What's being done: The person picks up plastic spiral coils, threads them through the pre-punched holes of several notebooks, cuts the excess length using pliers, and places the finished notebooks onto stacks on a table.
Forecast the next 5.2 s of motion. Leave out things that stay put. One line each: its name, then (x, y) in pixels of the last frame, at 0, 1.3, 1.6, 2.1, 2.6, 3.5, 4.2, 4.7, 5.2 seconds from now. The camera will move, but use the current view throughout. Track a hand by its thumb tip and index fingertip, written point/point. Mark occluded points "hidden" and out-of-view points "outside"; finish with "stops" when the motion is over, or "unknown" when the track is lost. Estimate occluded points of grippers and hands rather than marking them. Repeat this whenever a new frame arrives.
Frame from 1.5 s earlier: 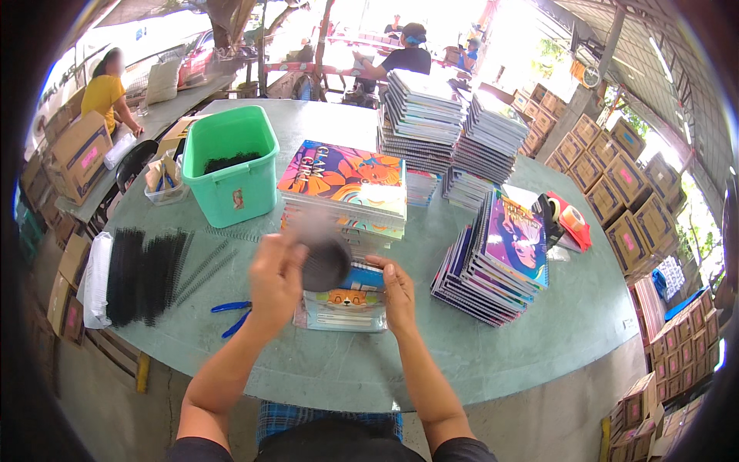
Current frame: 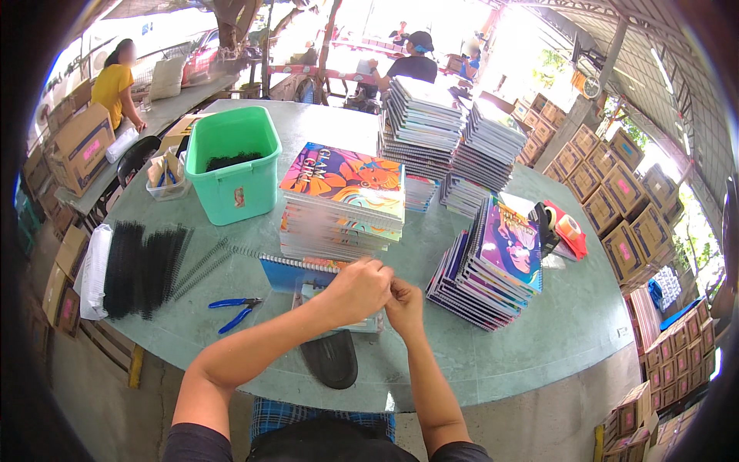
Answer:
blue-handled pliers: (238, 311) (238, 311) (237, 310) (239, 307) (236, 315) (240, 284) (237, 293) (238, 290) (216, 248)
blue-backed notebook: (303, 276) (327, 275) (327, 275) (327, 275) (327, 275) (325, 285) (322, 285) (323, 286) (340, 285)
black spiral coil: (298, 261) (306, 262) (306, 262) (306, 262) (306, 262) (293, 264) (292, 265) (294, 267) (331, 279)
left hand: (386, 291)/(385, 280) (233, 311)/(229, 294) (244, 319)/(239, 301) (246, 328)/(241, 300) (236, 327)/(237, 305) (269, 292)/(265, 294) (259, 301)/(253, 296) (254, 302)/(250, 298) (252, 251)/(246, 256)
right hand: (379, 287)/(376, 286) outside outside outside outside (275, 270)/(255, 263) (275, 273)/(270, 259) (275, 270)/(279, 262) (275, 283)/(276, 276)

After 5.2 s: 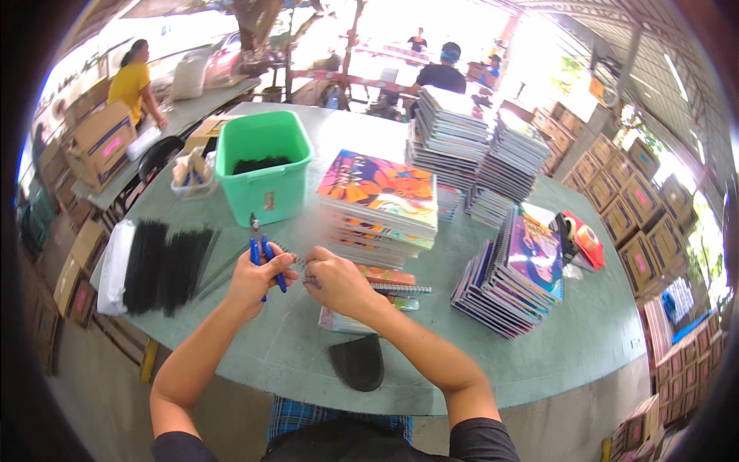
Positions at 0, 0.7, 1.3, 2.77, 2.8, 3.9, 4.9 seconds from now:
blue-handled pliers: (261, 249) (251, 207) (292, 313) (291, 321) (290, 322) (285, 326) (285, 326)
blue-backed notebook: (375, 290) (535, 163) (543, 251) stops
blue-backed notebook: (379, 186) (379, 186) (379, 186) (403, 193) (403, 193) (372, 208) (378, 276)
black spiral coil: (367, 284) (567, 141) (520, 237) (517, 243) (517, 243) (517, 243) hidden
left hand: (290, 254)/(283, 258) (269, 207)/(261, 212) (301, 323)/(285, 303) (301, 327)/(293, 315) (301, 327)/(293, 315) (317, 228)/(316, 200) (278, 251)/(270, 235)
right hand: (310, 286)/(312, 279) (569, 181)/(575, 160) (510, 226)/(523, 220) (352, 205)/(341, 191) (353, 202)/(342, 189) (449, 250)/(459, 219) (438, 256)/(434, 260)

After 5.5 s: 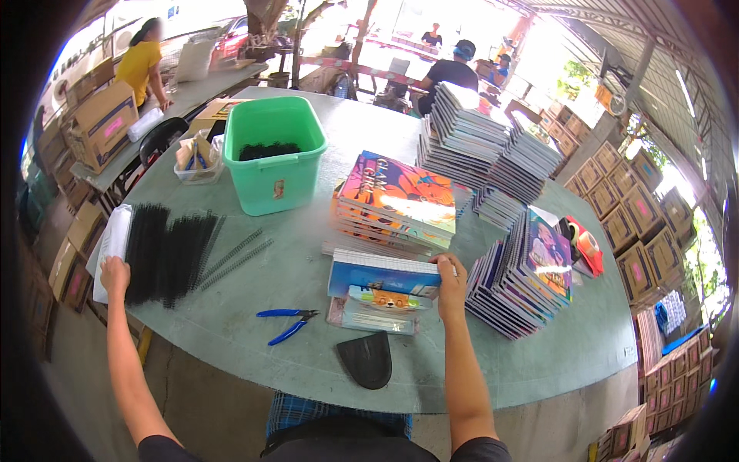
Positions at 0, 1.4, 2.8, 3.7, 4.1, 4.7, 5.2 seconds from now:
black rubber pad: (366, 359) (366, 359) (366, 359) (320, 270) (326, 299) (334, 275) (343, 253)
black spiral coil: (125, 271) (278, 273) (302, 261) (282, 253) (285, 262) (354, 260) (374, 263)
left hand: (120, 258)/(114, 260) (290, 261)/(299, 253) (300, 266)/(293, 258) (297, 272)/(308, 247) (311, 287)/(323, 262) (325, 281)/(338, 260) (337, 258)/(342, 235)
right hand: (436, 262)/(433, 263) (339, 272)/(347, 265) (330, 265)/(338, 254) (379, 274)/(381, 269) (371, 273)/(371, 268) (377, 274)/(374, 263) (424, 277)/(420, 274)

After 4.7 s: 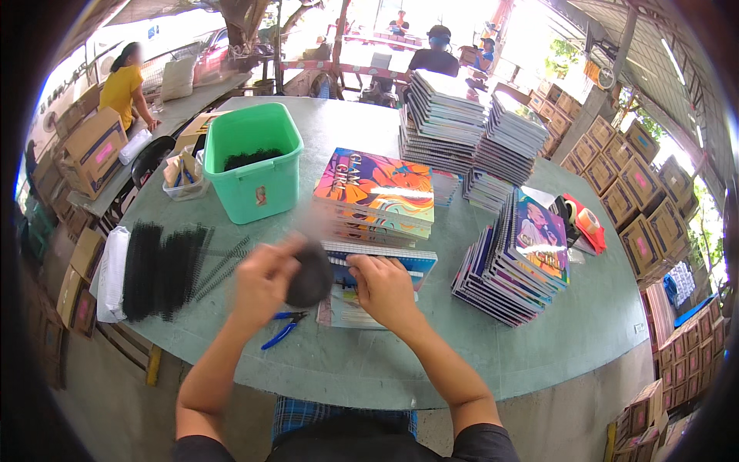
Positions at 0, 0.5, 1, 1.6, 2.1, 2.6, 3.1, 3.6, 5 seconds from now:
black rubber pad: (308, 275) (314, 253) (327, 247) (371, 289) (369, 358) stops
blue-handled pliers: (284, 326) (284, 326) (284, 326) (284, 326) (284, 326) (284, 326) (284, 326) (282, 325) (272, 288)
blue-backed notebook: (375, 269) (377, 274) (385, 275) (357, 270) (350, 282) (339, 274) (338, 276) (330, 278) (365, 281)
black spiral coil: (329, 259) (348, 259) (364, 263) (331, 252) (329, 265) (327, 259) (328, 264) (330, 270) (316, 267)
left hand: (303, 282)/(313, 260) (311, 258)/(314, 235) (327, 255)/(327, 229) (363, 281)/(371, 259) (370, 333)/(374, 317) (414, 291)/(413, 279) (418, 300)/(418, 288) (275, 336)/(273, 320) (296, 291)/(282, 291)
right hand: (355, 270)/(350, 260) (406, 270)/(403, 266) (401, 272)/(398, 269) (422, 262)/(397, 267) (399, 276)/(392, 268) (404, 289)/(399, 285) (409, 288)/(406, 277) (351, 290)/(348, 265) (303, 270)/(280, 263)

